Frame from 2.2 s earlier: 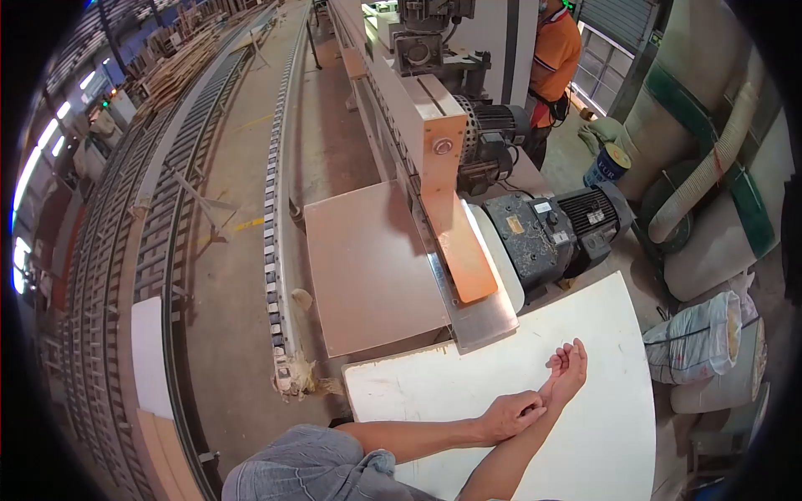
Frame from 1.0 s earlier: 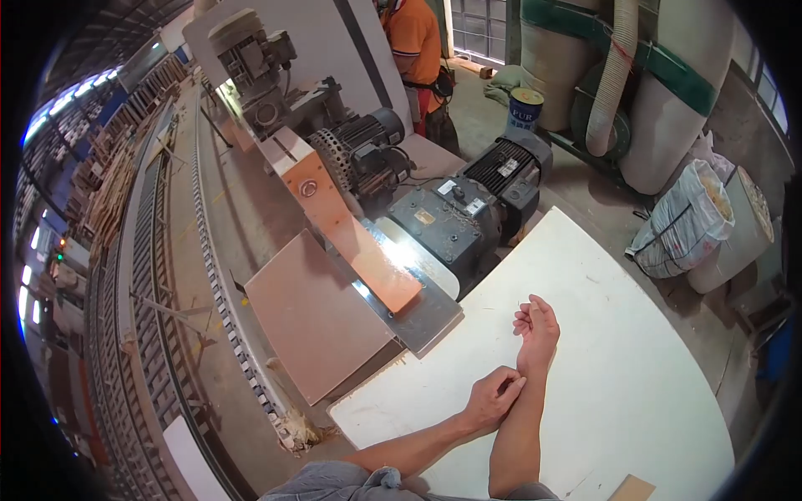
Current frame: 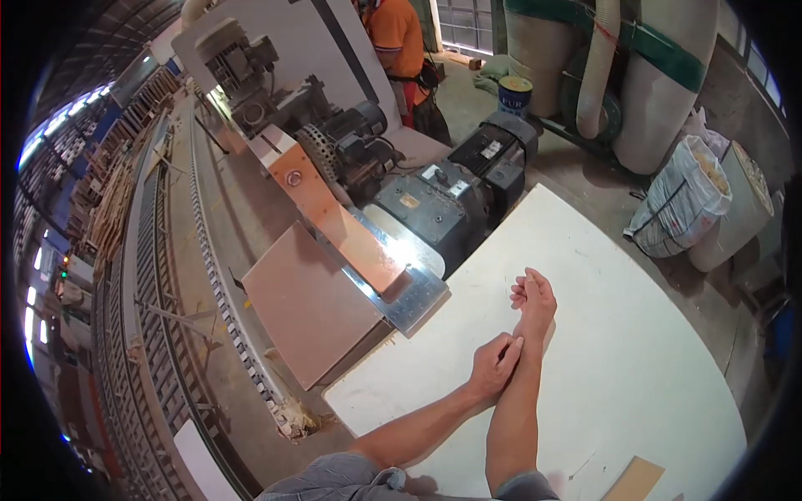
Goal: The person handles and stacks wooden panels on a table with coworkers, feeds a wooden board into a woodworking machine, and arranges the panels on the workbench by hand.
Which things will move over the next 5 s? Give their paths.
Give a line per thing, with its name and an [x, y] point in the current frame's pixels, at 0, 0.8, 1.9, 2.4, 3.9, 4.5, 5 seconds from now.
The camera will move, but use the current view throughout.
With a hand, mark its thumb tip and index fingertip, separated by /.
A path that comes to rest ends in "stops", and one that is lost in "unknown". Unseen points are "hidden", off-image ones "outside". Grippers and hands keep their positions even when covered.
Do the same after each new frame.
long tan wooden panel with label: [634, 482] [634, 482] outside hidden hidden [695, 470] [699, 462]
left hand: [519, 342]/[515, 351] [525, 332]/[515, 351] [543, 367]/[541, 356] [614, 453]/[622, 435] [662, 419]/[662, 413] [662, 406]/[661, 400] [662, 402]/[662, 398]
right hand: [531, 278]/[526, 270] [538, 280]/[536, 273] outside outside [693, 416]/[690, 418] [681, 401]/[686, 396] [668, 398]/[686, 386]

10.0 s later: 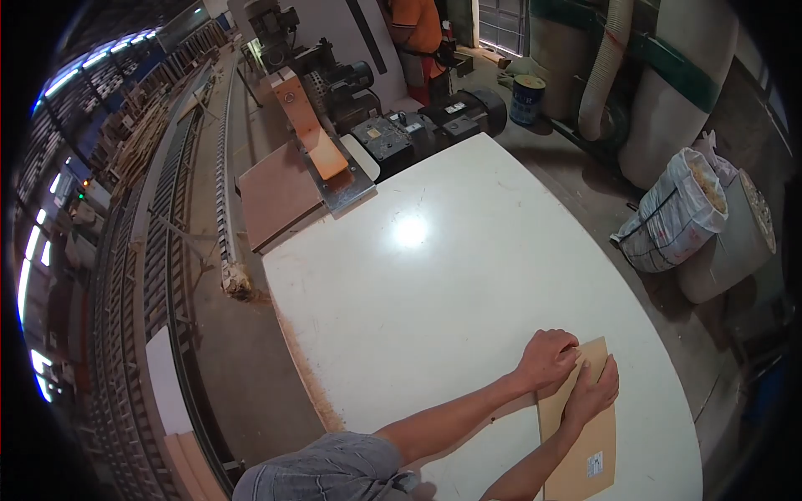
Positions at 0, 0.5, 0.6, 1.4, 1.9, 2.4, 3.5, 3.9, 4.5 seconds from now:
long tan wooden panel with label: [578, 423] [578, 423] [578, 424] [578, 424] [578, 423] [583, 424] [590, 447] [588, 451] [579, 486]
left hand: [576, 351]/[572, 346] [575, 351]/[572, 347] [576, 351]/[572, 348] [576, 351]/[572, 347] [576, 351]/[572, 347] [575, 352]/[572, 348] [589, 386]/[593, 368] [583, 390]/[595, 374] [572, 429]/[590, 417]
right hand: [589, 367]/[612, 359] [589, 367]/[612, 359] [589, 367]/[612, 359] [589, 367]/[612, 359] [590, 367]/[613, 358] [587, 366]/[612, 359] outside outside outside

